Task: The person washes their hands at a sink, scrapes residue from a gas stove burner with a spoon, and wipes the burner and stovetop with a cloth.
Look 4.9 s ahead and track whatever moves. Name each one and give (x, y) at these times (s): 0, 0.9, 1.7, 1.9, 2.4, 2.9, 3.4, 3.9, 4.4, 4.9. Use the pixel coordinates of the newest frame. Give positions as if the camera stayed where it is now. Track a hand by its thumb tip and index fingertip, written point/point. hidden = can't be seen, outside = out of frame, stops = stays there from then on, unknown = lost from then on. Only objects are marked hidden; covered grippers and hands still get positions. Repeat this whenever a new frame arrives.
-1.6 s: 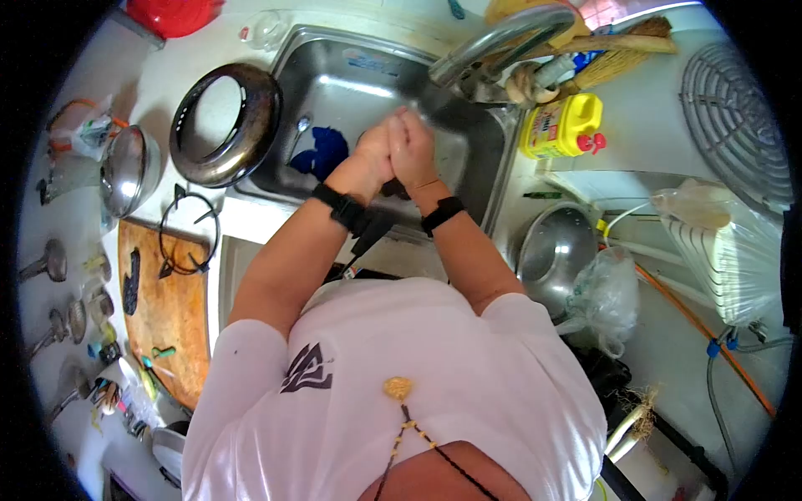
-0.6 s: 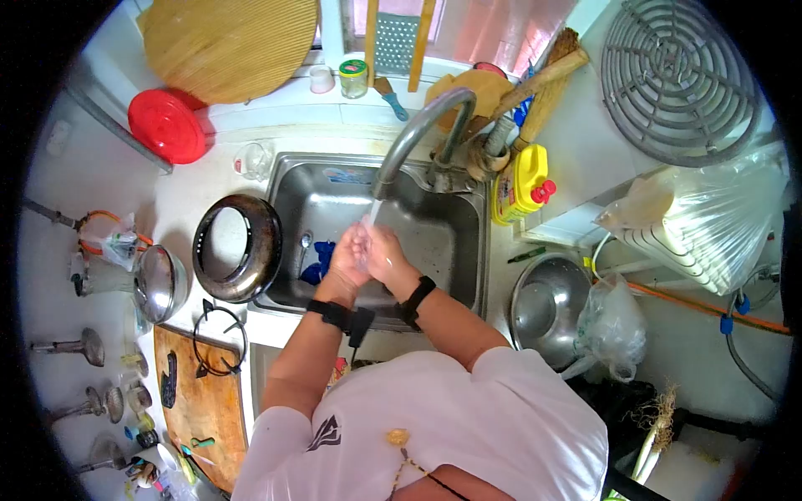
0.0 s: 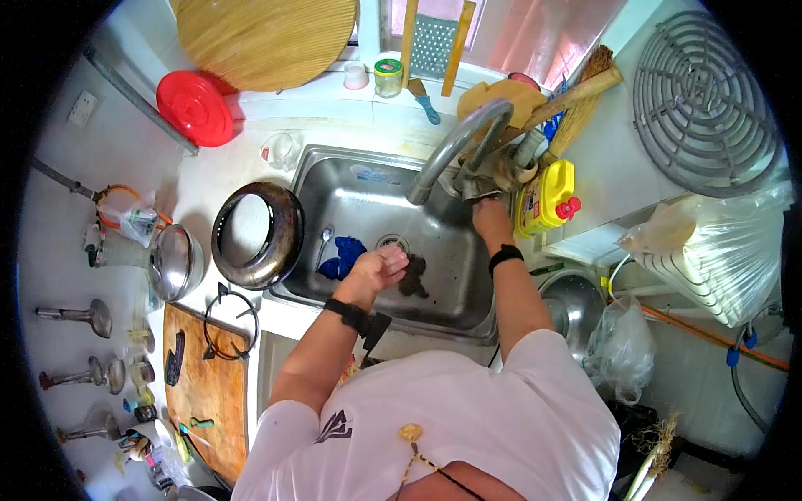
tapered wooden rolling pin: hidden hidden hidden hidden (139, 456) (139, 451) (131, 440) stops
left hand: (389, 242)/(395, 248) (408, 240)/(401, 245) (300, 254)/(301, 239) (255, 352)/(262, 338) (175, 434)/(176, 423) (173, 461)/(171, 453) (163, 457)/(162, 452) (148, 446)/(149, 453) (147, 451)/(148, 455) (148, 456)/(152, 456)
right hand: (474, 206)/(483, 211) (407, 227)/(403, 228) (330, 221)/(293, 244) (305, 235)/(301, 238) (175, 408)/(177, 405) (152, 452)/(136, 434) (138, 445)/(135, 435) (137, 445)/(135, 436) (135, 446)/(133, 439) (140, 442)/(135, 431)

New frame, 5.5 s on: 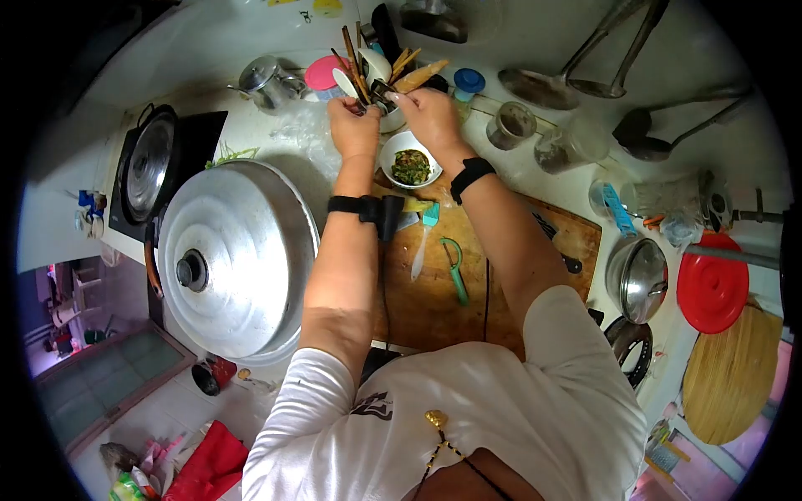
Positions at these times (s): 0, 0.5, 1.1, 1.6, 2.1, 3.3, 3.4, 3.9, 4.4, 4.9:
tapered wooden rolling pin: (420, 76) (394, 46) (388, 57) (386, 72) (394, 64) (391, 129) (386, 135) (403, 101) (419, 73) (440, 92)
bunch of wooden chopsticks: (353, 65) (354, 66) (353, 65) (356, 70) (359, 70) (353, 99) (351, 102) (363, 81) (364, 65) (366, 68)
right hand: (391, 99)/(403, 102) (382, 82)/(400, 86) (389, 89)/(394, 88) (384, 107)/(394, 102) (404, 104)/(404, 102) (408, 134)/(380, 117) (409, 141)/(377, 123) (383, 109)/(401, 79) (397, 87)/(413, 78) (397, 129)/(396, 115)

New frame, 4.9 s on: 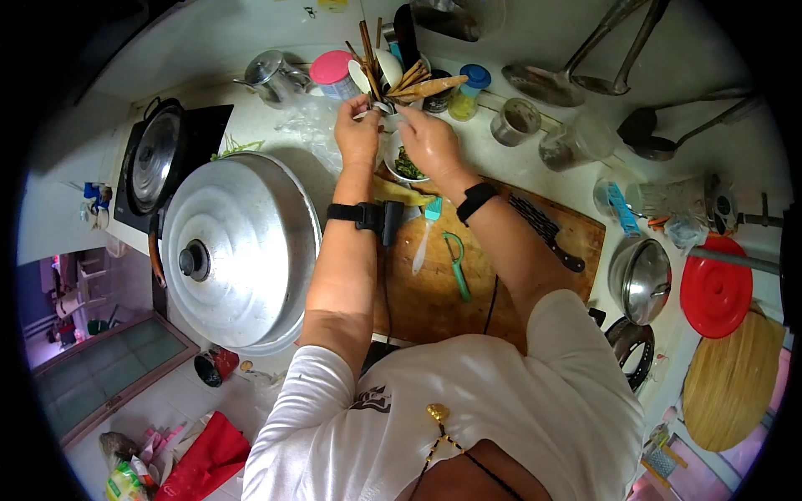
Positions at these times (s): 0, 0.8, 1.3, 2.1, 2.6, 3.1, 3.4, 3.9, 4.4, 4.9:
metal spoon: hidden (346, 91) (335, 94) (284, 101) (323, 102) (329, 98) (349, 102) (344, 133) (368, 145) (476, 197)
metal fork: hidden hidden hidden hidden hidden hidden (393, 105) (499, 254) (510, 298) (533, 306)
white rice paddle: (360, 76) (363, 91) (360, 85) (299, 76) (335, 85) (343, 83) (372, 87) stops
left hand: (376, 108)/(366, 99) (348, 95)/(344, 85) (349, 91)/(342, 80) (294, 88)/(277, 85) (332, 95)/(321, 89) (336, 93)/(327, 87) (366, 97)/(354, 88) (369, 122)/(354, 115) (407, 140)/(409, 129) (482, 192)/(488, 187)
right hand: (400, 124)/(399, 110) (386, 112)/(390, 87) (387, 108)/(388, 84) (399, 113)/(397, 98) (387, 102)/(390, 97) (388, 96)/(392, 96) (410, 98)/(410, 98) (527, 231)/(521, 233) (537, 274)/(535, 273) (547, 278)/(537, 281)

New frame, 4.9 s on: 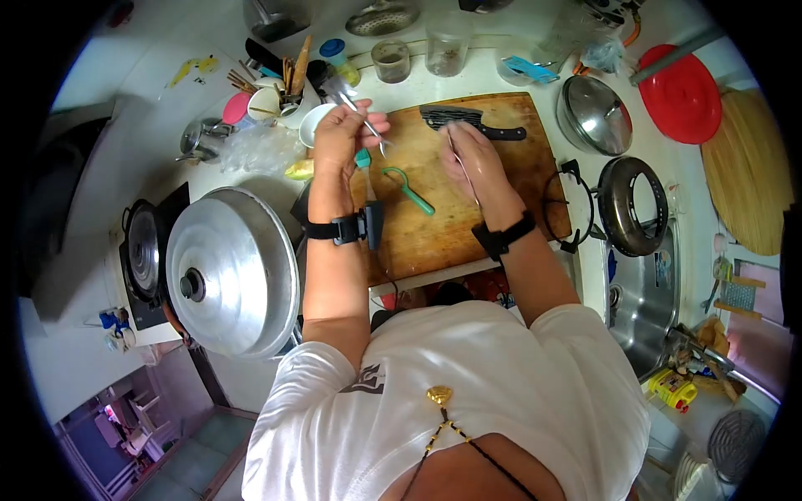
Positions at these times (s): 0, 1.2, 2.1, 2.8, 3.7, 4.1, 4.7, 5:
metal spoon: (358, 114) (325, 185) (423, 235) (535, 303) (632, 328) (580, 305) (272, 390) (262, 392)
left hand: (357, 106)/(365, 103) (325, 182)/(311, 174) (405, 213)/(404, 208) (527, 284)/(523, 284) outside outside outside outside
right hand: (453, 131)/(448, 140) (284, 97)/(287, 99) (392, 182)/(393, 176) (539, 322)/(534, 317) (627, 331)/(623, 328) (571, 318)/(567, 319) (276, 396)/(276, 392) (265, 398)/(270, 395)

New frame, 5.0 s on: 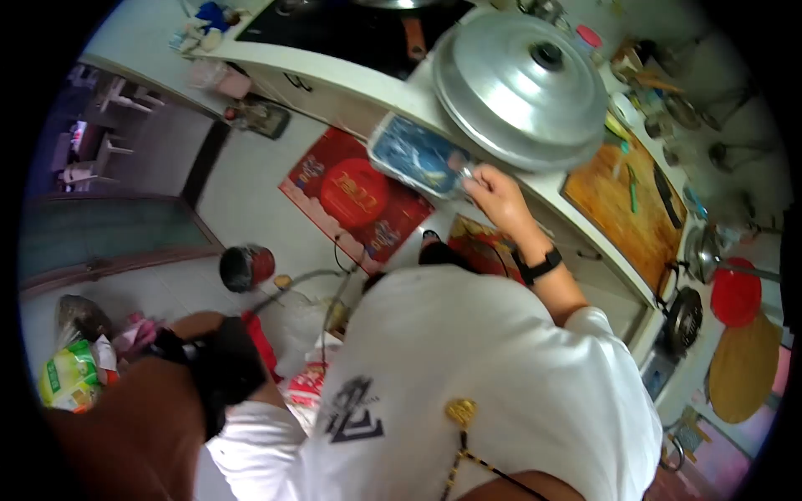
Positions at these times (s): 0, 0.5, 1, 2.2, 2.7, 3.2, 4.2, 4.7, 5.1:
metal spoon: (469, 177) (390, 118) (299, 83) outside outside outside outside (307, 1) (307, 4)
right hand: (466, 184)/(471, 188) (387, 125)/(393, 133) (309, 83)/(307, 85) outside outside outside outside outside (313, 2)/(313, 3)

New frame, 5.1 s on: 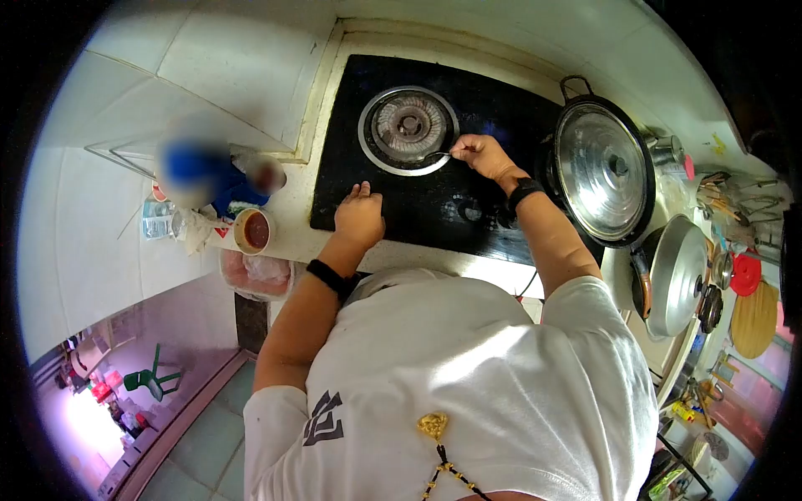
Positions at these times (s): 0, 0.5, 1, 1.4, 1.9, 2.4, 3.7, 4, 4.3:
metal spoon: (440, 154) (433, 156) (431, 161) (426, 158) (415, 158) (427, 166) (430, 160) (418, 154) hidden
right hand: (454, 154)/(453, 155) (442, 156)/(443, 155) (444, 164)/(443, 164) (439, 161)/(437, 160) (430, 163)/(426, 158) (437, 167)/(435, 164) (443, 164)/(442, 161) (432, 158)/(430, 154) (388, 134)/(386, 129)

